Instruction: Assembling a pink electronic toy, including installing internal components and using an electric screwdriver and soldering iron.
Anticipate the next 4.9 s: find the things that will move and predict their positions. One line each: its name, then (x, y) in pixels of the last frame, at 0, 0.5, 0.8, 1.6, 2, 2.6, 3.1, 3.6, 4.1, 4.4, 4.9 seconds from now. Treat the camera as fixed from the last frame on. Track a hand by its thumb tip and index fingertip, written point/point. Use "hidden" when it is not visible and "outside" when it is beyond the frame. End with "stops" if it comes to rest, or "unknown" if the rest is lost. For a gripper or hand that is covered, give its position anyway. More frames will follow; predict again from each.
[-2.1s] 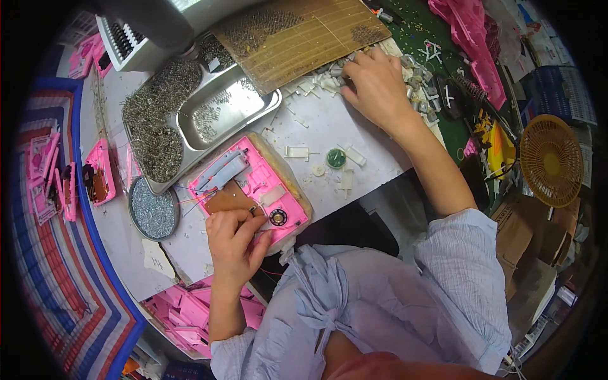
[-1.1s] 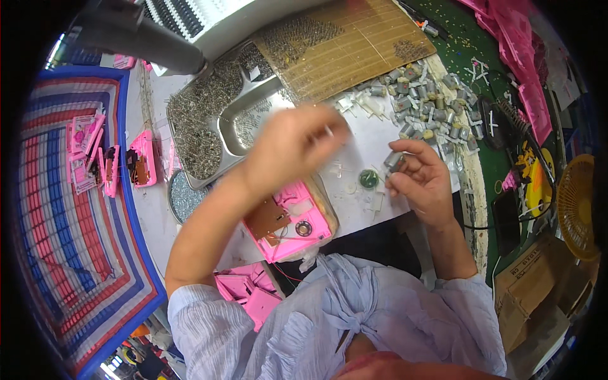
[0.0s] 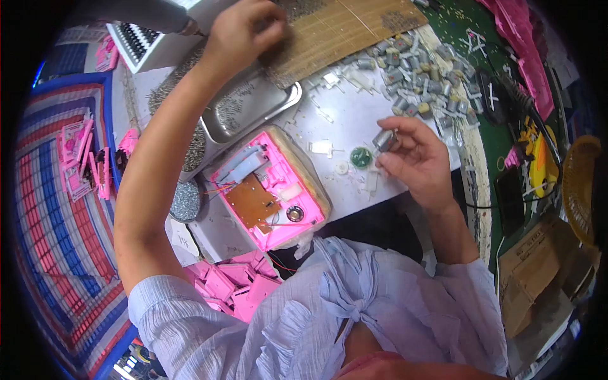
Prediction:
small silver motor: (385, 141) (368, 154) (352, 170) (301, 218) (297, 228) (294, 228) (283, 172) (278, 171) stops
black soldering iron: (537, 121) (537, 121) (537, 121) (537, 121) (537, 121) (537, 121) (537, 121) (537, 121) (537, 121) (537, 117) (556, 163)
left hand: (280, 23)/(277, 19) (282, 193)/(289, 180) (289, 231)/(289, 220) (308, 230)/(295, 214) (298, 230)/(288, 228) (292, 232)/(279, 228) (255, 201)/(249, 200) (257, 206)/(248, 207) (278, 177)/(273, 172) (272, 178)/(269, 174) (281, 181)/(274, 178)
right hand: (381, 162)/(378, 126) (376, 157)/(362, 141) (378, 155)/(360, 143) (315, 229)/(293, 202) (315, 230)/(288, 210) (315, 228)/(300, 227) (297, 175)/(288, 160) (293, 167)/(289, 154) (342, 154)/(329, 135) (541, 128)/(532, 120) (564, 187)/(560, 170)

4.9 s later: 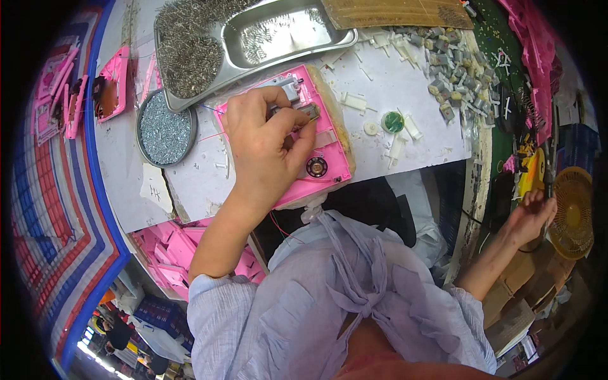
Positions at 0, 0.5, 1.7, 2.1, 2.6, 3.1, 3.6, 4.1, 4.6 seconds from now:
black soldering iron: (548, 180) (398, 158) (401, 158) (400, 148) (393, 146) (385, 152) (391, 146) (388, 147) (400, 145)
right hand: (551, 202)/(550, 187) (388, 167)/(398, 152) (388, 167)/(400, 152) (387, 159)/(398, 142) (377, 160)/(386, 145) (367, 164)/(375, 154) (375, 158)/(384, 145) (372, 158)/(380, 146) (384, 156)/(395, 142)

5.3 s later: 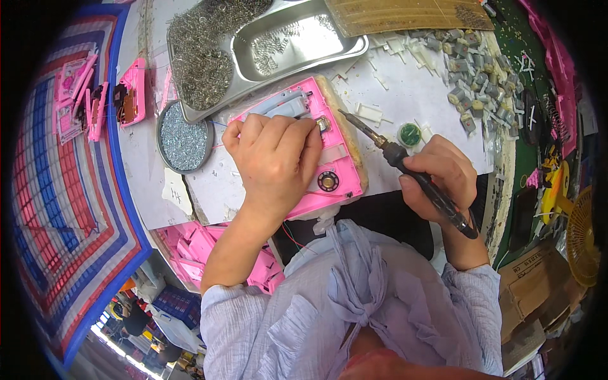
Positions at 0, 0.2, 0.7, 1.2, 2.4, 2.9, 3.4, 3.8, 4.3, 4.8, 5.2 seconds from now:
black soldering iron: (408, 168) (408, 169) (405, 162) (313, 101) (370, 142) (357, 170) (357, 165) (365, 169) (368, 162) (360, 157) (360, 157)
left hand: (313, 129)/(311, 128) (316, 135)/(311, 123) (247, 167)/(240, 157) (285, 138)/(282, 132) (281, 136)/(270, 136) (279, 134)/(270, 134) (280, 134)/(271, 135) (280, 132)/(271, 134) stops
right hand: (400, 172)/(409, 158) (399, 172)/(409, 157) (396, 166)/(407, 148) (299, 132)/(283, 85) (363, 148)/(362, 131) (353, 169)/(343, 162) (352, 169)/(339, 161) (361, 177)/(348, 168) (366, 164)/(352, 154) (355, 160)/(340, 150) (357, 157)/(340, 149)

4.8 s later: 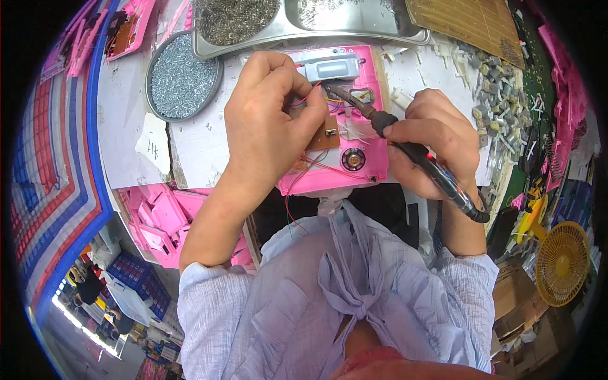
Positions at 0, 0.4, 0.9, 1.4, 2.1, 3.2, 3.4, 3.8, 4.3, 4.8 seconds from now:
black soldering iron: (406, 142) (405, 143) (419, 153) (443, 162) (489, 148) (483, 185) (462, 186) (454, 181) (451, 175) (461, 173)
left hand: (315, 92)/(302, 92) (314, 89)/(301, 90) (316, 90)/(304, 91) (313, 90)/(301, 91) (343, 125)/(342, 114) (333, 148)/(339, 137) (329, 148)/(337, 137) (329, 150)/(341, 139) (336, 150)/(345, 139) (330, 150)/(342, 140)
right hand: (392, 144)/(393, 129) (396, 142)/(394, 129) (406, 152)/(408, 137) (415, 159)/(424, 145) (420, 147)/(436, 114) (459, 183)/(463, 161) (433, 181)/(434, 166) (421, 176)/(421, 161) (416, 166)/(414, 154) (442, 162)/(439, 151)

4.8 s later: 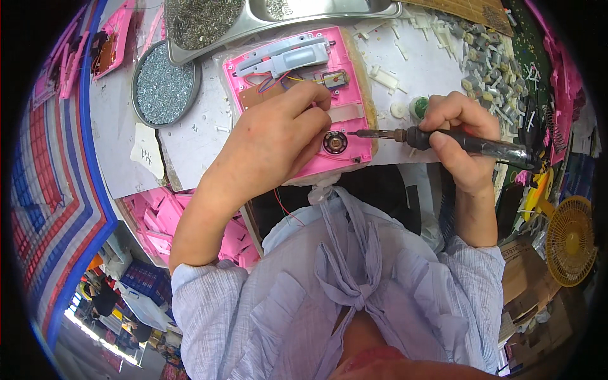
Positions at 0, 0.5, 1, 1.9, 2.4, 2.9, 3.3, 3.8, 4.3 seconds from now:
black soldering iron: (439, 142) (447, 151) (436, 155) (496, 163) (556, 186) (573, 180) (560, 154) stops
left hand: (313, 136)/(322, 125) (316, 140)/(324, 129) (325, 142)/(320, 130) (325, 154)/(341, 141) (301, 146)/(295, 118) (251, 133)/(242, 123) (273, 124)/(272, 111) (315, 100)/(328, 77) (323, 95)/(323, 83)
right hand: (430, 136)/(425, 125) (416, 149)/(415, 134) (402, 153)/(402, 138) (492, 166)/(487, 144) (560, 199)/(557, 187) (572, 165)/(570, 161) (497, 145)/(493, 132) (341, 82)/(361, 78) (354, 80)/(363, 74)

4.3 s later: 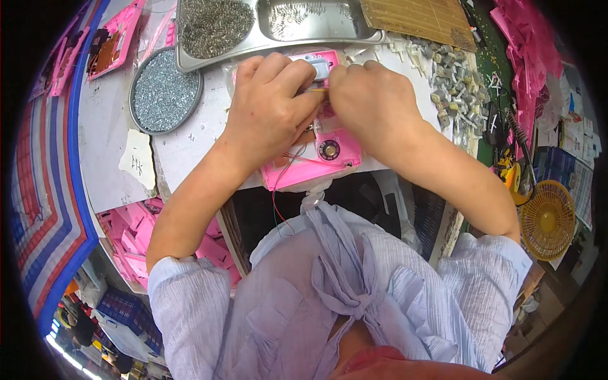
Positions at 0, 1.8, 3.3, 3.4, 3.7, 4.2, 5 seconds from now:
pink plastic back cover: hidden outside (297, 118) (297, 119) (298, 117) (297, 113) (292, 112)
left hand: (316, 110)/(317, 99) outside (275, 165)/(243, 123) (276, 162)/(244, 121) (280, 170)/(246, 119) (282, 188)/(251, 125) (280, 189)/(274, 187)

